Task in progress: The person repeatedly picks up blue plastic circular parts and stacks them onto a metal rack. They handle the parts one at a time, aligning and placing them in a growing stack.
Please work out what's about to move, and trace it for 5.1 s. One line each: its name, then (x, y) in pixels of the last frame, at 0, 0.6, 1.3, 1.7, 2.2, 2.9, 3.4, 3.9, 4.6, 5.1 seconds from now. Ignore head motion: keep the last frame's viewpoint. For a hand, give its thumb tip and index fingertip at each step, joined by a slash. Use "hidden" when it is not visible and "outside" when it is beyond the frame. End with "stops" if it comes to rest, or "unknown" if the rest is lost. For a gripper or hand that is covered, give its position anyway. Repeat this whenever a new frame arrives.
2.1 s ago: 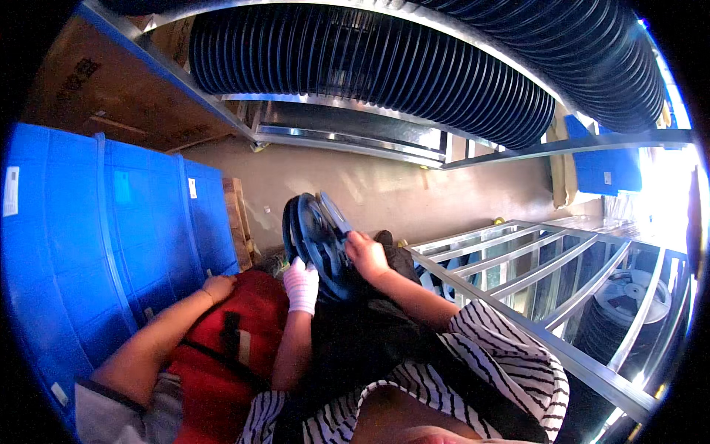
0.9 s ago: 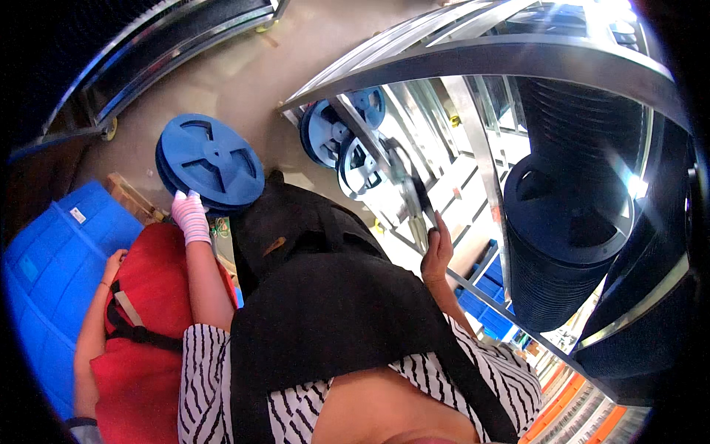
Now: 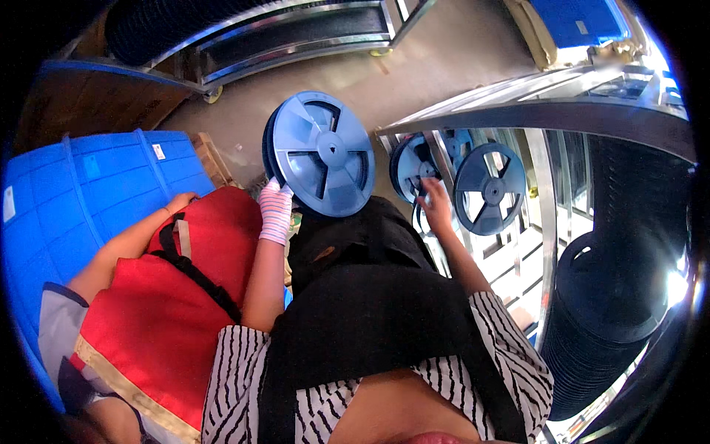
blue plastic reel: (327, 150) (325, 137) (391, 112) (392, 87) (322, 37) outside outside outside outside outside
blue plastic reel: (271, 153) (259, 150) (334, 125) (318, 102) (250, 106) (220, 39) (219, 23) (202, 40) outside outside
left hand: (290, 181)/(290, 169) (293, 173)/(292, 163) (266, 138)/(271, 131) (324, 140)/(278, 106) (269, 118)/(253, 103) (220, 73)/(224, 54) (219, 56)/(222, 37) (215, 46)/(219, 26) (254, 3)/outside outside
right hand: (418, 200)/(422, 180) (311, 207)/(306, 165) (382, 131)/(376, 123) (380, 119)/(372, 110) (384, 22)/(359, 39) outside outside outside outside outside

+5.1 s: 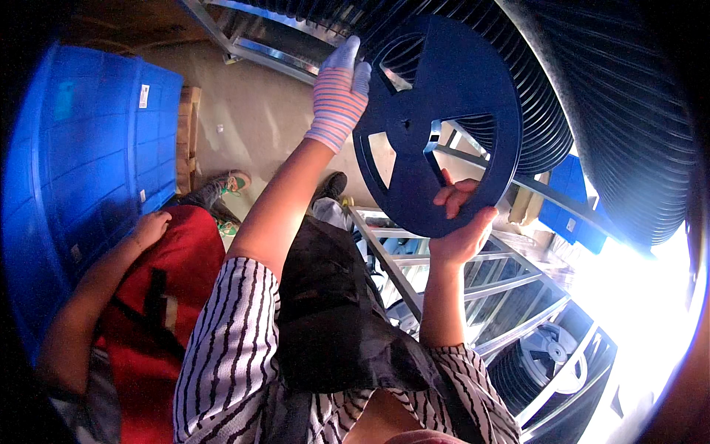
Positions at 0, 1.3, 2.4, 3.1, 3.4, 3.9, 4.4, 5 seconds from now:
blue plastic reel: (433, 127) (410, 189) (421, 199) (426, 199) (407, 210) (374, 201) (397, 190) (391, 194)
blue plastic reel: hidden hidden (368, 21) (327, 183) (352, 199) (340, 175) (286, 74) (275, 43)
left hand: (366, 62)/(356, 38) (414, 48)/(369, 13) (328, 68)/(328, 53) (273, 80)/(282, 88) (310, 116)/(289, 90) (333, 188)/(331, 164) (242, 121)/(264, 93) (245, 71)/(279, 56)
right hand: (501, 217)/(458, 185) (444, 231)/(415, 219) (443, 239)/(423, 223) (420, 246)/(401, 220) (394, 237)/(388, 218) (360, 222)/(360, 214) (421, 222)/(409, 210) (415, 223)/(403, 213)

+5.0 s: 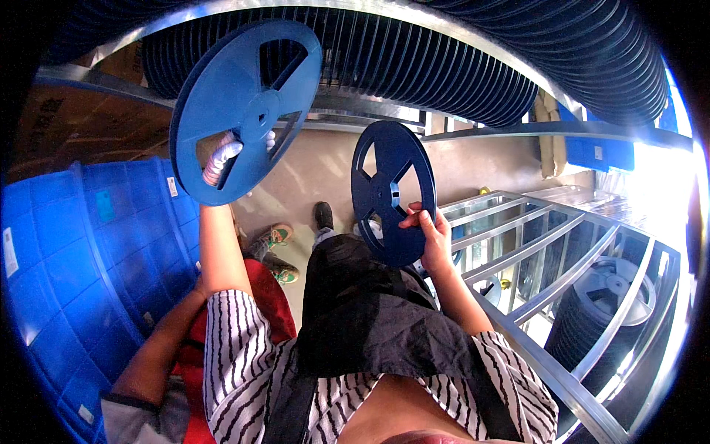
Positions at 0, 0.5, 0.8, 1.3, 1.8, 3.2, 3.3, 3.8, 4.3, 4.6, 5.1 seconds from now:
blue plastic reel: (393, 193) (391, 196) (388, 198) (380, 200) (383, 201) (386, 188) (383, 191) (331, 198) (291, 197) (287, 203) (277, 215)
blue plastic reel: (251, 113) (241, 107) (284, 104) (316, 77) hidden hidden hidden hidden hidden hidden hidden
left hand: (237, 142)/(260, 120) (225, 135)/(253, 115) (269, 130)/(282, 107) (290, 95)/(281, 84) (334, 77)/(304, 77) (310, 236)/(305, 237) (297, 240)/(295, 242) (314, 200)/(322, 203) (293, 202)/(307, 198) (296, 206)/(303, 208) (287, 213)/(295, 216)
right hand: (421, 210)/(411, 206) (419, 212)/(410, 209) (418, 213)/(409, 208) (410, 210)/(402, 207) (409, 207)/(401, 204) (389, 191)/(377, 194) (379, 195)/(371, 199) (328, 213)/(326, 213) (301, 242)/(305, 231) (349, 163)/(369, 123) outside/(592, 23)

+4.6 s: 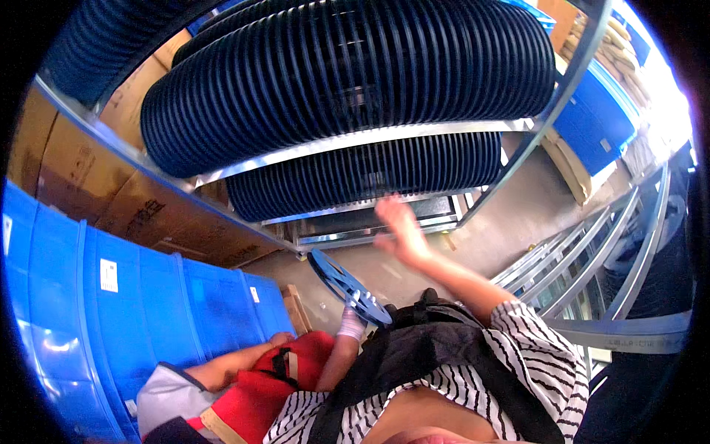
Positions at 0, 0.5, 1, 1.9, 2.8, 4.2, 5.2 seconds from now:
blue plastic reel: (349, 290) (342, 299) (339, 292) (288, 299) (242, 156) hidden hidden
blue plastic reel: hidden hidden hidden (305, 75) (378, 190) (419, 242) (404, 293)
left hand: (356, 291)/(363, 293) (349, 296)/(357, 299) (344, 292)/(351, 291) (309, 313)/(301, 291) (267, 189)/(285, 153) (328, 121)/(304, 99) (371, 246)/(361, 223)
right hand: (378, 240)/(377, 208) (425, 74)/(463, 54) (316, 96)/(306, 55) (300, 54)/(310, 48) (428, 181)/(429, 177) (454, 233)/(460, 235) (415, 300)/(409, 289)

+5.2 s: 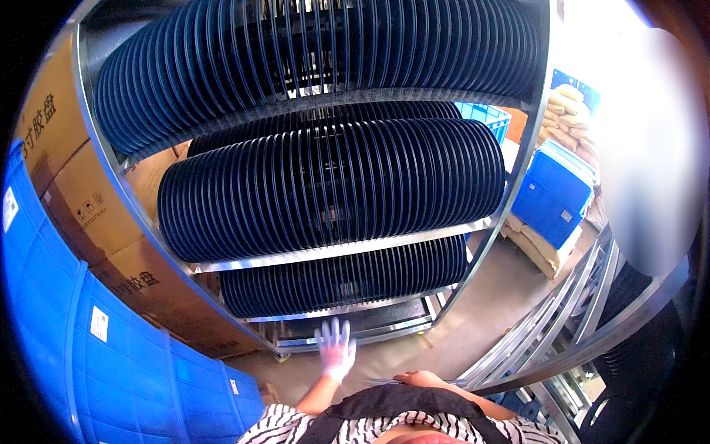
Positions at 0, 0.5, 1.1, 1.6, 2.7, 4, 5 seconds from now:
blue plastic reel: (388, 382) (431, 417) outside hidden hidden hidden hidden
left hand: (355, 343)/(346, 322) (316, 396)/(316, 386) (393, 397)/(394, 391) (341, 409)/(340, 407) (331, 415)/(330, 419) (441, 268)/(455, 248) (442, 260)/(455, 235)
right hand: (399, 387)/(393, 378) (434, 420)/(439, 421) outside (467, 362)/(481, 338) (402, 428)/(403, 420) (456, 264)/(473, 272) (457, 263)/(480, 269)

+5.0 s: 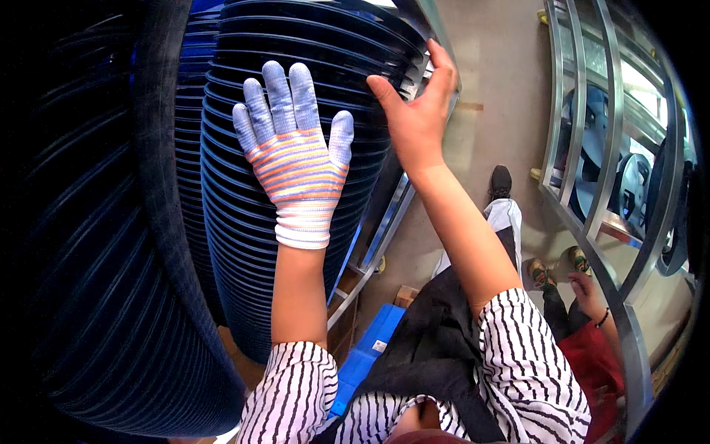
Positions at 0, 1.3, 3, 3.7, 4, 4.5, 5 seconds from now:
blue plastic reel: (333, 24) (349, 92) hidden hidden hidden hidden hidden
left hand: (344, 116)/(298, 66) (350, 120)/(290, 83) (305, 225)/(255, 210) (296, 228)/(250, 216) (295, 231)/(250, 219) (291, 244)/(246, 233) (283, 254)/(245, 243)
right hand: (374, 79)/(429, 41) (432, 103)/(437, 88) (376, 78)/(411, 38) (345, 110)/(366, 58) (329, 125)/(343, 72) (362, 89)/(404, 45) (353, 89)/(394, 47)

